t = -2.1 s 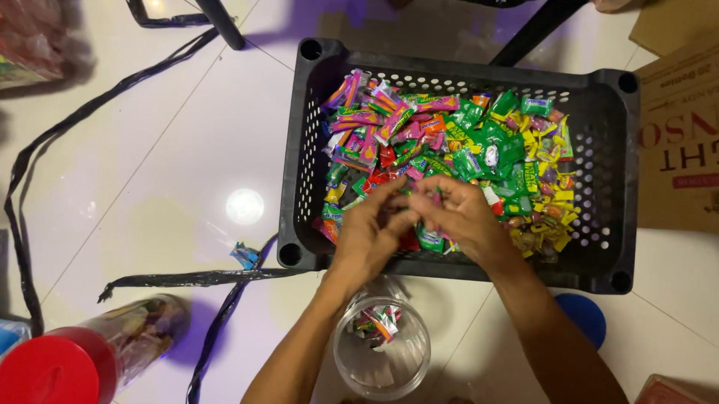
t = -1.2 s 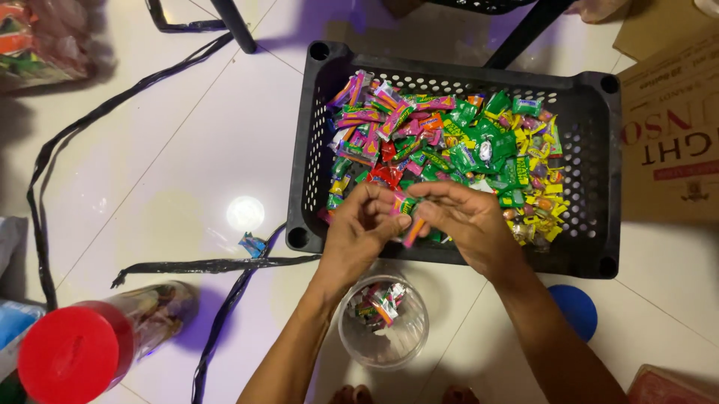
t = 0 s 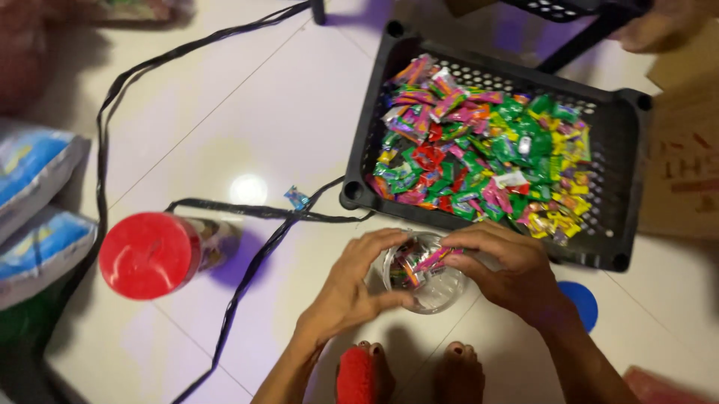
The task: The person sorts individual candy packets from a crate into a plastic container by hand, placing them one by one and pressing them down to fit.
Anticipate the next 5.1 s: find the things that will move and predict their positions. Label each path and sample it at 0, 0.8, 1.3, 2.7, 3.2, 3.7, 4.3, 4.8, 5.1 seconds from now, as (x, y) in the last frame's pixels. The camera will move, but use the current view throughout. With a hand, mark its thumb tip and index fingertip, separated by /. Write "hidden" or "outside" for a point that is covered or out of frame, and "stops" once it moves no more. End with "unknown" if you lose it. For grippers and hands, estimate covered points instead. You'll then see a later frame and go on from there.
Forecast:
pink and orange candy packets: (433, 259) (380, 263) (389, 267) (411, 260) stops
pink and green candy packet: hidden hidden hidden (409, 137) (400, 145) (406, 156) (410, 159) (407, 164) (417, 175)
pink and orange candy packet: hidden hidden hidden hidden (450, 163) (433, 199) (428, 175) (421, 163) (426, 184)
left hand: (411, 296)/(399, 236) (385, 316)/(329, 255) (369, 317)/(329, 254) (401, 150)/(408, 128) (407, 136)/(416, 127) (408, 142)/(418, 138) (417, 148)/(424, 152) (429, 173)/(433, 155) (431, 177)/(439, 150)
right hand: (447, 260)/(448, 239) (373, 287)/(369, 272) (390, 277)/(384, 265) (429, 133)/(423, 117) (464, 154)/(456, 148) (458, 190)/(453, 177) (450, 159)/(444, 158) (439, 156)/(441, 135) (433, 170)/(431, 150)

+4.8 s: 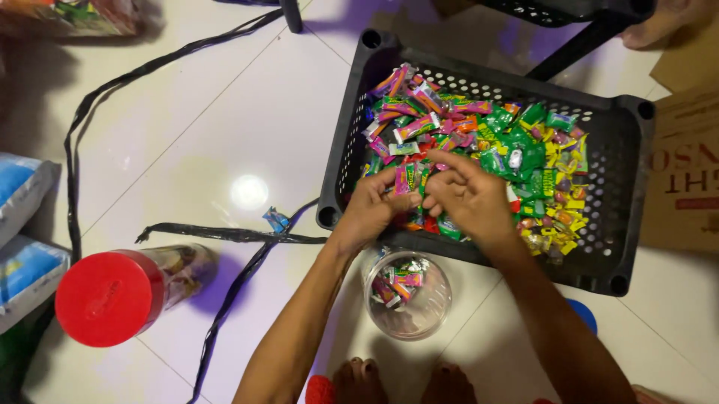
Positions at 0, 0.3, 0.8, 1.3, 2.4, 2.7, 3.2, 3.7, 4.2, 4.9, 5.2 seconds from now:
pink and green candy packet: (402, 180) (413, 191) (424, 241) (406, 276) (406, 275) (406, 275) (406, 275) (406, 275) (406, 275) hidden hidden
pink and orange candy packet: (417, 177) (424, 199) (434, 245) (413, 279) stops
pink candy packet: hidden hidden hidden hidden hidden hidden (427, 135) (429, 126) (444, 133) (490, 127) (489, 141)
left hand: (422, 198)/(425, 177) (423, 203)/(430, 172) (413, 262)/(418, 189) (401, 295)/(410, 250) (383, 205)/(401, 194) (390, 141)/(402, 117) (400, 143)/(393, 114) (401, 125)/(408, 100) (403, 136)/(408, 122) (424, 206)/(448, 177) (425, 219)/(456, 192)
right hand: (430, 181)/(431, 158) (425, 194)/(422, 173) (447, 255)/(437, 222) (441, 287)/(440, 274) (441, 243)/(442, 229) (450, 143)/(437, 132) (429, 146)/(433, 130) (438, 133)/(439, 119) (448, 134)/(454, 124) (508, 130)/(513, 126) (504, 144)/(509, 141)

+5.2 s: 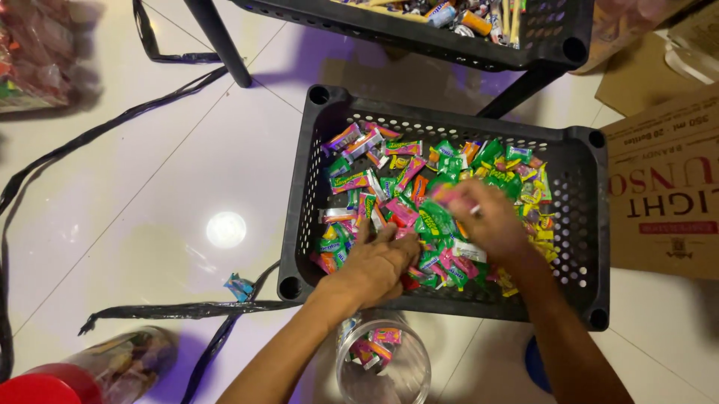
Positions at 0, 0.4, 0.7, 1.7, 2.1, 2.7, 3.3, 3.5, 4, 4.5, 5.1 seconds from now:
pink candy packet: (447, 196) (464, 203) (473, 225) (481, 216) (481, 231) (432, 257) (421, 293) (406, 340) (400, 400) (374, 398) (381, 386)
pink and green candy packet: hidden hidden hidden (408, 283) (376, 225) (397, 251) (399, 287) (394, 335) (392, 393) (370, 397) (376, 389)
left hand: (392, 283)/(420, 251) (383, 297)/(398, 284) (372, 299)/(390, 281) (403, 290)/(411, 286) (373, 233)/(375, 226) (386, 255)/(393, 243) (407, 311)/(407, 283) (406, 362)/(407, 334) outside/(387, 396) outside (342, 344)/(345, 334)
right hand: (462, 199)/(467, 195) (475, 213)/(478, 207) (478, 240)/(474, 234) (484, 231)/(485, 228) (483, 236)/(487, 223) (446, 266)/(441, 247) (430, 307)/(427, 267) (430, 343)/(432, 326) outside/(404, 395) outside (412, 278)/(410, 259)

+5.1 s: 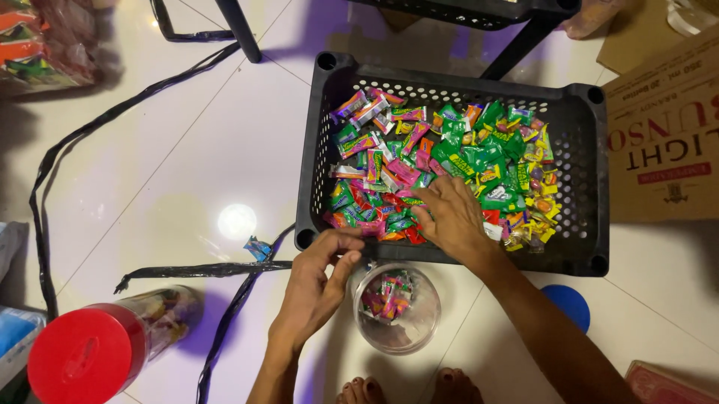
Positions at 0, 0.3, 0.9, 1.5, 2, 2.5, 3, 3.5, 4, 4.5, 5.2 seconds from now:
pink and green candy packets: hidden (424, 196) (413, 182) (404, 166) (411, 186) (411, 200) (413, 213) (398, 291) (373, 296) (381, 286) (381, 287)
left hand: (357, 253)/(359, 247) (366, 205)/(367, 199) (393, 162)/(387, 160) (402, 178)/(402, 171) (399, 194)/(395, 189) (399, 213)/(400, 196) (403, 228)/(401, 212) (358, 253)/(364, 247) (345, 232)/(352, 227) (377, 288)/(376, 268) (345, 200)/(359, 179)
right hand: (417, 212)/(415, 194) (423, 202)/(422, 188) (417, 191)/(418, 175) (416, 172)/(410, 159) (418, 183)/(416, 176) (432, 188)/(418, 170) (431, 203)/(426, 190) (407, 288)/(411, 279) (387, 296)/(385, 287) (389, 280)/(383, 268) (402, 182)/(400, 171)

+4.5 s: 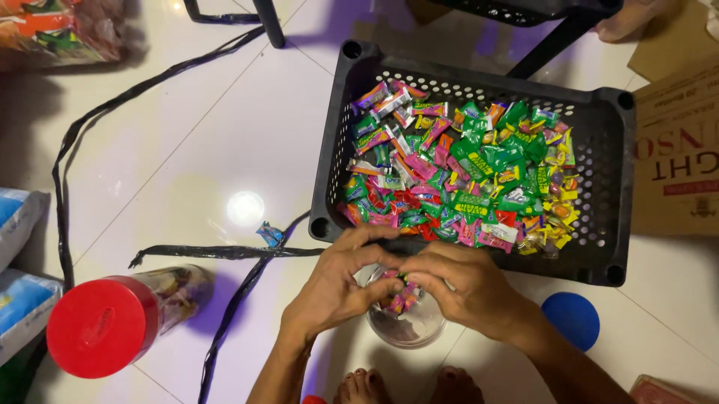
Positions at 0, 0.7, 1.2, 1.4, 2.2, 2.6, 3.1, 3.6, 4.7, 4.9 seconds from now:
pink candy packet: hidden hidden hidden (386, 166) (396, 177) (394, 181) (403, 177) (404, 184) (403, 274) (400, 280)
pink and green candy packet: hidden hidden hidden (407, 176) (426, 172) (407, 184) (414, 176) (420, 182) (416, 287) (410, 292)
left hand: (398, 288)/(398, 268) (367, 198)/(382, 178) (376, 187)/(380, 172) (383, 171)/(386, 155) (401, 186)/(392, 166) (399, 171)/(403, 162) (403, 183)/(404, 176) (408, 196)/(409, 185) (399, 293)/(398, 270) (385, 297)/(385, 274)
right hand: (411, 280)/(406, 269) (426, 183)/(424, 172) (409, 184)/(408, 163) (421, 182)/(414, 155) (432, 177)/(436, 160) (414, 186)/(416, 169) (410, 184)/(410, 159) (419, 180)/(415, 167) (419, 276)/(412, 259) (418, 283)/(410, 264)

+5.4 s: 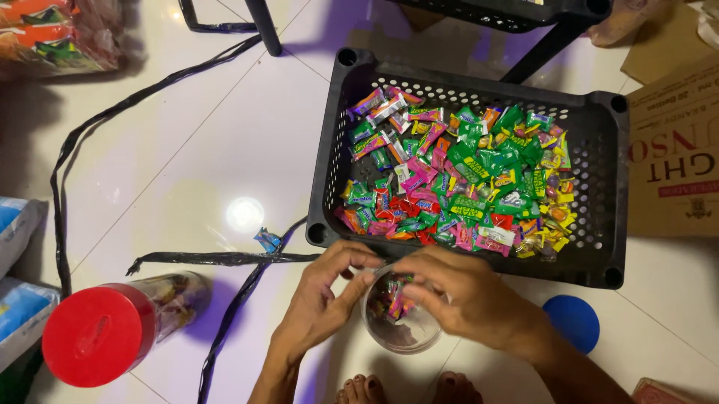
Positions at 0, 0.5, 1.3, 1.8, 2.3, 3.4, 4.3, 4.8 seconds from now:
pink and silver candy packet: hidden hidden hidden (404, 148) (408, 152) (415, 179) (434, 262) (410, 305)
pink and orange candy packet: hidden hidden (412, 145) (421, 145) (426, 151) (430, 194) (447, 276) (416, 308)
left hand: (372, 277)/(376, 262) (365, 206)/(377, 193) (387, 151)/(388, 140) (399, 143)/(404, 138) (404, 151)/(408, 142) (414, 185)/(411, 181) (392, 307)/(380, 296) (395, 319)/(401, 286)
right hand: (407, 292)/(399, 269) (433, 212)/(433, 205) (410, 154)/(417, 141) (416, 154)/(422, 141) (435, 150)/(431, 140) (433, 176)/(432, 165) (454, 260)/(453, 250) (416, 294)/(413, 285)

